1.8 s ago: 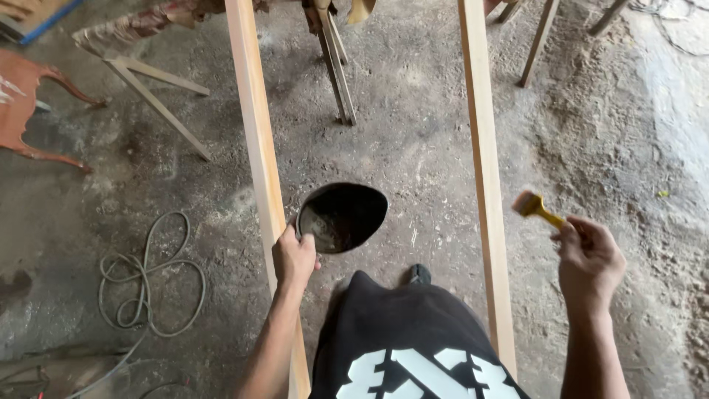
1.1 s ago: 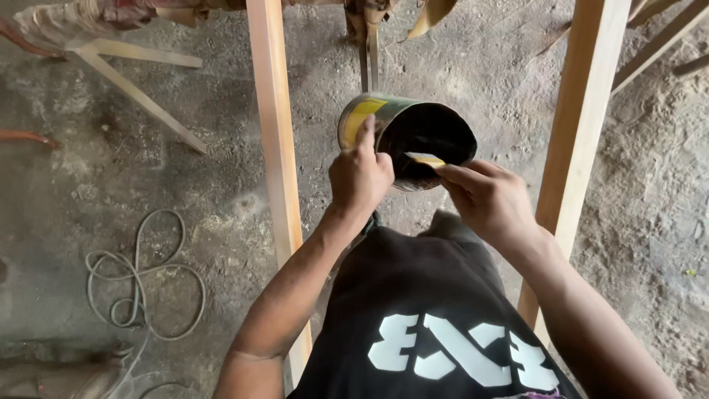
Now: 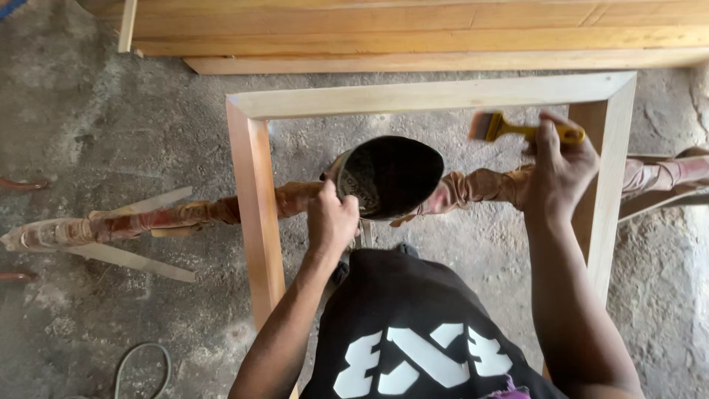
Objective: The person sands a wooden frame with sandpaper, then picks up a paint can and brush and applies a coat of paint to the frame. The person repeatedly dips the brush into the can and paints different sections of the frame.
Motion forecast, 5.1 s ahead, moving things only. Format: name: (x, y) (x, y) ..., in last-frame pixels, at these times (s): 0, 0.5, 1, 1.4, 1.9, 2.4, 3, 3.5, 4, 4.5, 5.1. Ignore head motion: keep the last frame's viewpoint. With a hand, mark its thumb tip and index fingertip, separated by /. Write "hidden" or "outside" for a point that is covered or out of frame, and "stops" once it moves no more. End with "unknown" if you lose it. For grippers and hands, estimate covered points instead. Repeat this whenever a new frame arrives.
open metal paint can: (388, 177) (329, 204) (328, 198) (346, 197) (359, 189) (384, 191) (352, 86) (235, 6) (138, 16) (129, 49) (127, 60)
yellow-handled paintbrush: (521, 130) (427, 106) (505, 95) (655, 94) (630, 87) (391, 206) (465, 62) (408, 101) (440, 96) (280, 103) (336, 96)
left hand: (345, 198)/(341, 183) (293, 231)/(293, 217) (294, 227)/(298, 228) (312, 228)/(314, 220) (321, 221)/(324, 212) (355, 217)/(335, 183) (281, 111)/(273, 96) outside/(158, 7) (80, 39)/(97, 27) (84, 84)/(90, 65) (86, 100)/(90, 79)
right hand: (544, 128)/(539, 124) (432, 111)/(427, 107) (521, 99)/(516, 93) (671, 93)/(657, 93) (621, 90)/(621, 85) (412, 214)/(397, 212) (490, 50)/(481, 51) (410, 108)/(407, 92) (447, 93)/(446, 90) (298, 101)/(299, 93) (340, 92)/(344, 89)

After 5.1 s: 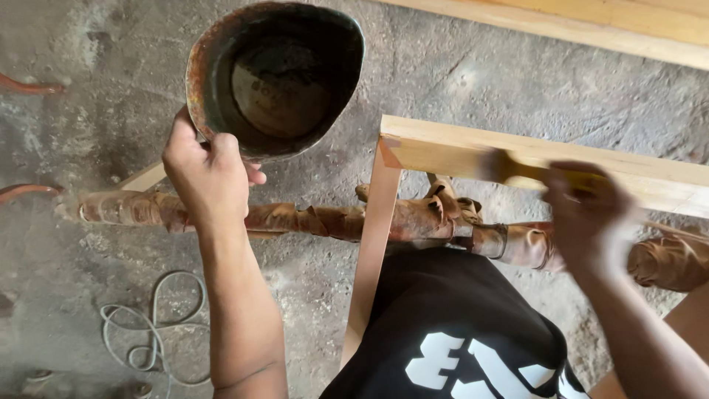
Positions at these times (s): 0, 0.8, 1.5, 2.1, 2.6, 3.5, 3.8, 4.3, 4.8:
open metal paint can: (276, 81) (335, 13) outside (569, 29) (639, 34) (644, 54) (625, 43) (636, 25) (614, 15)
yellow-handled paintbrush: (537, 173) (566, 106) (617, 166) (658, 70) (632, 68) outside outside outside (701, 173)
left hand: (224, 143)/(224, 108) (280, 52)/(286, 17) outside (498, 13)/outside (579, 19)/outside (595, 20)/outside (576, 18)/outside (588, 2)/outside outside
right hand: (548, 174)/(551, 166) (555, 110)/(549, 115) (664, 153)/(663, 159) (679, 102)/(678, 77) (647, 84)/(639, 79) outside outside outside outside

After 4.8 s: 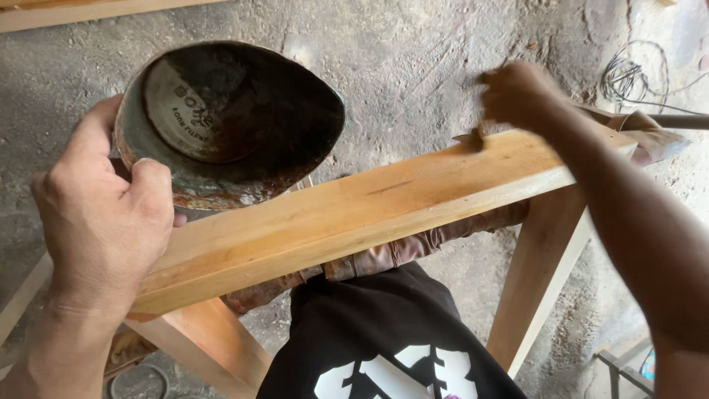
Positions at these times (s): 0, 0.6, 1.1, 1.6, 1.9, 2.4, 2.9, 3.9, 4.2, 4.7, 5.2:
open metal paint can: (229, 125) (263, 130) (149, 164) outside outside outside outside (426, 342) (409, 350) (378, 375) (353, 396)
yellow-handled paintbrush: (482, 127) (574, 88) (444, 144) (218, 196) (381, 245) outside (502, 336) (504, 227) (509, 156) (515, 157) (351, 202)
left hand: (136, 159)/(138, 101) (174, 151)/(178, 102) (44, 225)/(39, 168) outside outside outside outside (390, 378)/(386, 366) outside/(373, 379) outside outside
right hand: (506, 105)/(510, 102) (543, 94)/(550, 88) (447, 128)/(463, 133) (222, 190)/(226, 180) (415, 264)/(411, 249) outside outside (498, 243)/(494, 230) (492, 177)/(498, 153) (494, 181)/(492, 154) (367, 210)/(362, 197)

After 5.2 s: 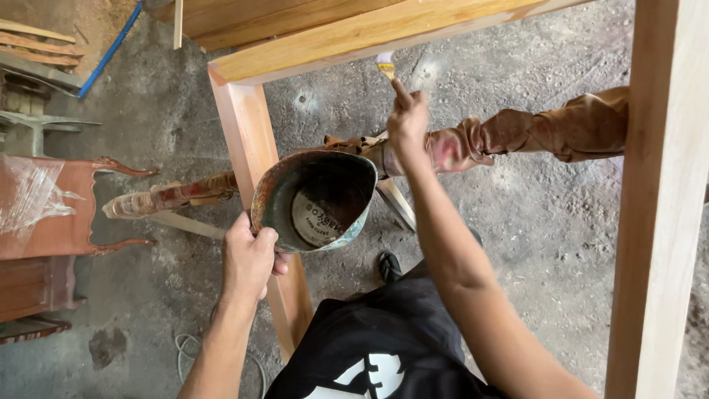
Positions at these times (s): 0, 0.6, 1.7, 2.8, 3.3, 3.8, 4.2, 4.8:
open metal paint can: (315, 201) (331, 200) (366, 177) (343, 172) (328, 179) (296, 200) (283, 213) (294, 211)
yellow-handled paintbrush: (391, 75) (475, 53) (432, 167) (597, 47) (572, 50) (445, 53) (495, 44) (421, 59)
left hand: (270, 230)/(277, 218) (286, 220)/(293, 208) (311, 177)/(311, 178) (295, 188)/(302, 185) (284, 202)/(291, 196) (255, 230)/(263, 221) (244, 245)/(251, 238) (253, 239)/(261, 232)
right hand: (408, 94)/(403, 73) (477, 87)/(477, 66) (460, 185)/(456, 176) (571, 75)/(588, 52) (567, 49)/(585, 22) (469, 80)/(457, 92) (487, 80)/(485, 56) (418, 84)/(410, 72)

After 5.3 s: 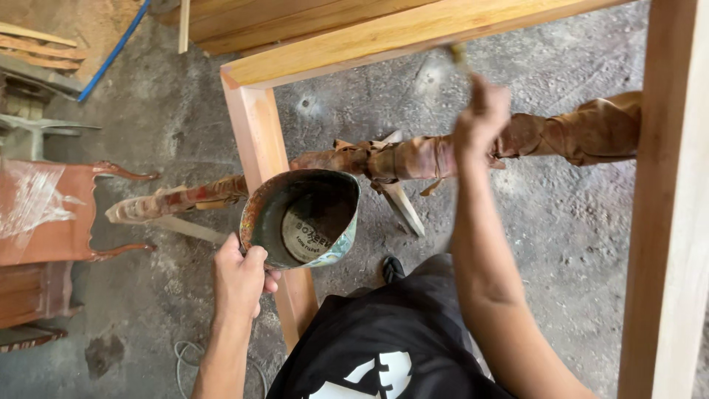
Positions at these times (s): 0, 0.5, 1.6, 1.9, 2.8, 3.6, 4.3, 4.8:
open metal paint can: (299, 219) (324, 199) (336, 205) (350, 201) (421, 207) (395, 292) (334, 246) (276, 234)
yellow-handled paintbrush: (462, 63) (569, 50) outside outside outside (516, 269) (395, 230) (373, 147)
left hand: (261, 248)/(267, 242) (281, 223)/(290, 214) (293, 227)/(301, 217) (308, 222)/(317, 213) (374, 210)/(381, 204) (366, 308)/(346, 272) (286, 272)/(291, 258) (236, 270)/(245, 264)
right hand: (476, 91)/(464, 87) (562, 78)/(578, 58) outside outside outside (406, 302)/(408, 297) (433, 250)/(437, 242) (392, 175)/(382, 170)

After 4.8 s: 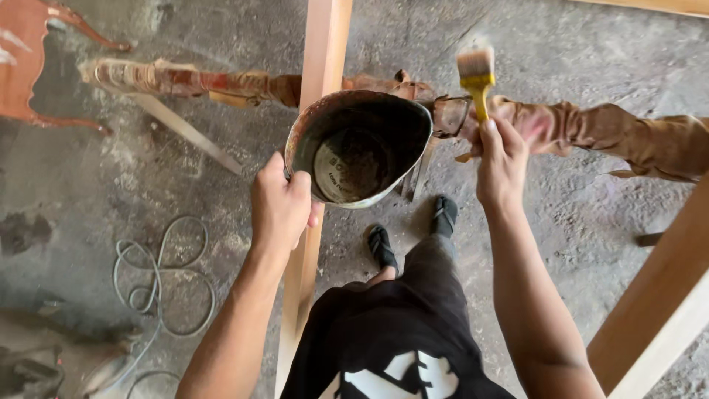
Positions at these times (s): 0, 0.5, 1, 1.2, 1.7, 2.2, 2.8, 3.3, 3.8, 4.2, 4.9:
open metal paint can: (358, 149) (307, 176) (310, 187) (314, 188) (328, 189) (334, 190) (338, 195) (337, 196) (324, 211) (335, 206) (302, 209)
yellow-handled paintbrush: (479, 86) outside outside (377, 6) (384, 12) (497, 24) (497, 12) (498, 15) (532, 13) outside outside
left hand: (302, 176)/(311, 172) (258, 218)/(266, 201) (264, 228)/(270, 211) (267, 227)/(274, 216) (280, 228)/(286, 207) (288, 220)/(294, 203) (292, 225)/(299, 212) (295, 223)/(302, 205) (280, 240)/(287, 233) (293, 237)/(298, 228) (257, 244)/(263, 230)
right hand: (488, 124)/(474, 117) (426, 10)/(425, 4) (427, 19)/(422, 15) (400, 35)/(398, 28) (400, 38)/(400, 32) (500, 47)/(494, 46) (511, 30)/(503, 35) (480, 32)/(485, 11) (539, 38)/(528, 33) (459, 6)/(451, 4) (394, 24)/(419, 2)

